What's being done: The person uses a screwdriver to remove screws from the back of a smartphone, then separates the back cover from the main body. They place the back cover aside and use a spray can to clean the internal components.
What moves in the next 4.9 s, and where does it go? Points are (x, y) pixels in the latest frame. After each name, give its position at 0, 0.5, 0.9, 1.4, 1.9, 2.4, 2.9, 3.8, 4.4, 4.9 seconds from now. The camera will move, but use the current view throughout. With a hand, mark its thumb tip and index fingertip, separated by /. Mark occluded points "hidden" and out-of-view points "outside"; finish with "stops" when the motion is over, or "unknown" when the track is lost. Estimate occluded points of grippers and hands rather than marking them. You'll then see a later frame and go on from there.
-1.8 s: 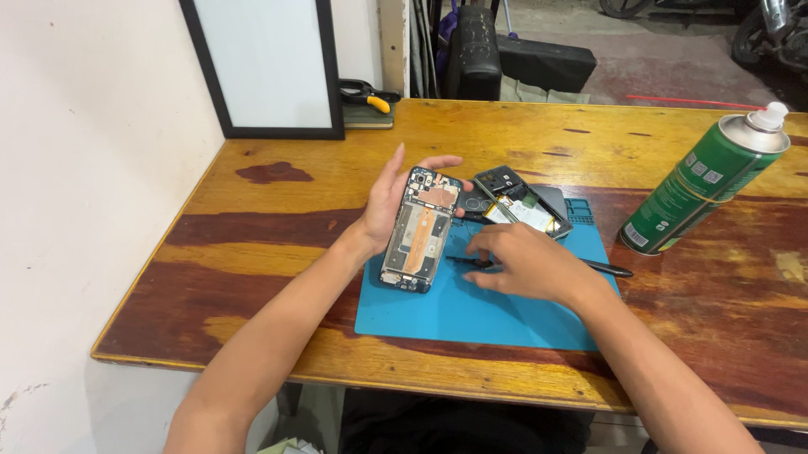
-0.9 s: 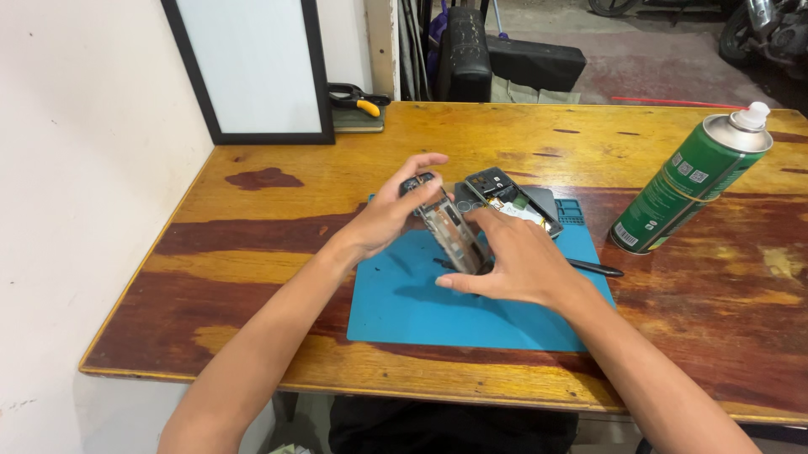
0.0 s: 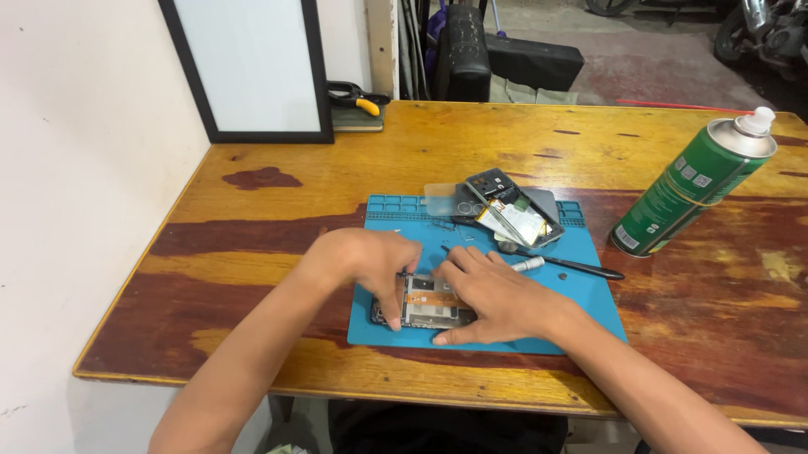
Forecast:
opened smartphone body with orange flex cable: (429, 304) (437, 315) (434, 317) (435, 322) (436, 322) (436, 325) (432, 321) (436, 320) (428, 319) (425, 321)
silver precision screwdriver: (525, 265) (496, 280) (494, 271) (520, 277) stops
left hand: (388, 331)/(405, 270) (410, 329)/(409, 281) (411, 330)/(407, 283) (413, 330)/(408, 274) (417, 329)/(410, 276) (397, 363)/(410, 284) (407, 353)/(413, 280) (409, 355)/(410, 282) (404, 356)/(410, 283) (402, 356)/(408, 282)
right hand: (441, 349)/(442, 281) (485, 300)/(467, 264) (504, 279)/(503, 269) (430, 305)/(428, 292) (440, 305)/(437, 290) (435, 298)/(435, 288) (440, 302)/(423, 284) (444, 304)/(428, 294) (431, 334)/(450, 317) (431, 331)/(448, 326)

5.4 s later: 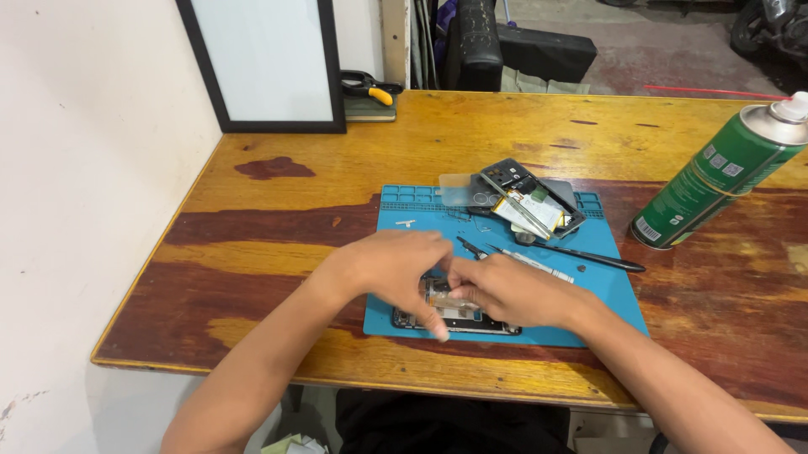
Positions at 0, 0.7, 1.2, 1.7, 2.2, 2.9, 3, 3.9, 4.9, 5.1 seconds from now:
opened smartphone body with orange flex cable: (454, 309) (459, 306) (458, 305) (457, 307) (457, 306) (457, 307) (457, 307) (456, 307) (458, 286) (460, 279)
left hand: (436, 341)/(436, 275) (443, 298)/(428, 284) (434, 336)/(444, 281) (436, 337)/(459, 251) (432, 334)/(447, 266) (435, 338)/(437, 273) (433, 338)/(437, 272) (433, 336)/(444, 274) (440, 314)/(451, 257) (440, 307)/(448, 255)
right hand: (453, 294)/(462, 291) (472, 307)/(489, 298) (471, 269)/(483, 272) (469, 262)/(481, 269) (466, 264)/(476, 259) (473, 296)/(477, 276) (473, 295)/(474, 277) (469, 289)/(466, 276) (790, 88)/(781, 93) outside/(749, 110)

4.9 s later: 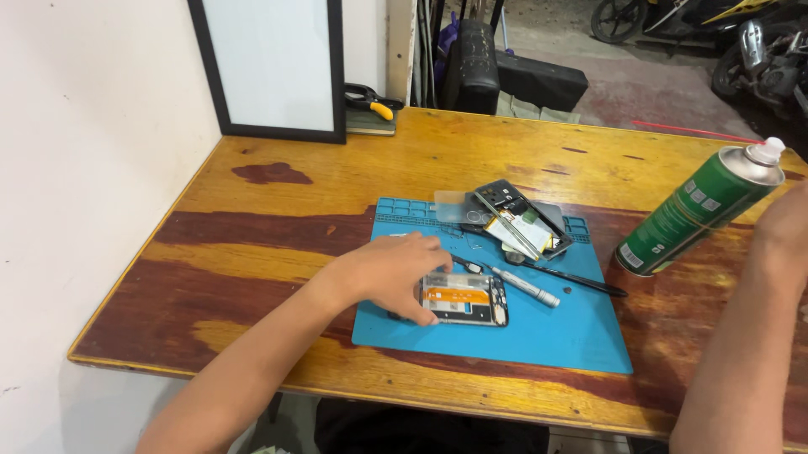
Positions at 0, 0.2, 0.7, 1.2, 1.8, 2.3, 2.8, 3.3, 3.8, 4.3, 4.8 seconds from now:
green spray can with red straw: (697, 209) (696, 211) (668, 219) (583, 246) (582, 247) (603, 240) (597, 240) (559, 258) (624, 229) (689, 208) (683, 202)
right hand: (765, 135)/(758, 140) (800, 135)/(729, 153) (720, 169)/(655, 187) (561, 244)/(562, 243) (564, 249)/(560, 242) (588, 238)/(579, 234) (581, 238)/(576, 234) (537, 265)/(540, 249) (618, 209)/(607, 220) (804, 148)/(708, 159) (771, 143)/(705, 149)

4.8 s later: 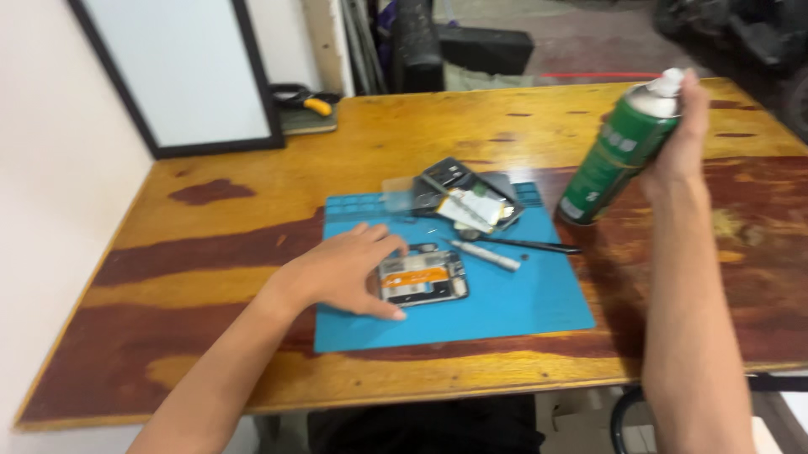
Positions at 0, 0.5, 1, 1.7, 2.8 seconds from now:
black cleaning brush: (529, 245) (529, 245) (529, 245) (545, 261) (484, 276)
right hand: (693, 82)/(635, 97) (695, 88)/(688, 103) (525, 255)/(532, 241) (524, 264)/(519, 249) (490, 269)/(507, 281)

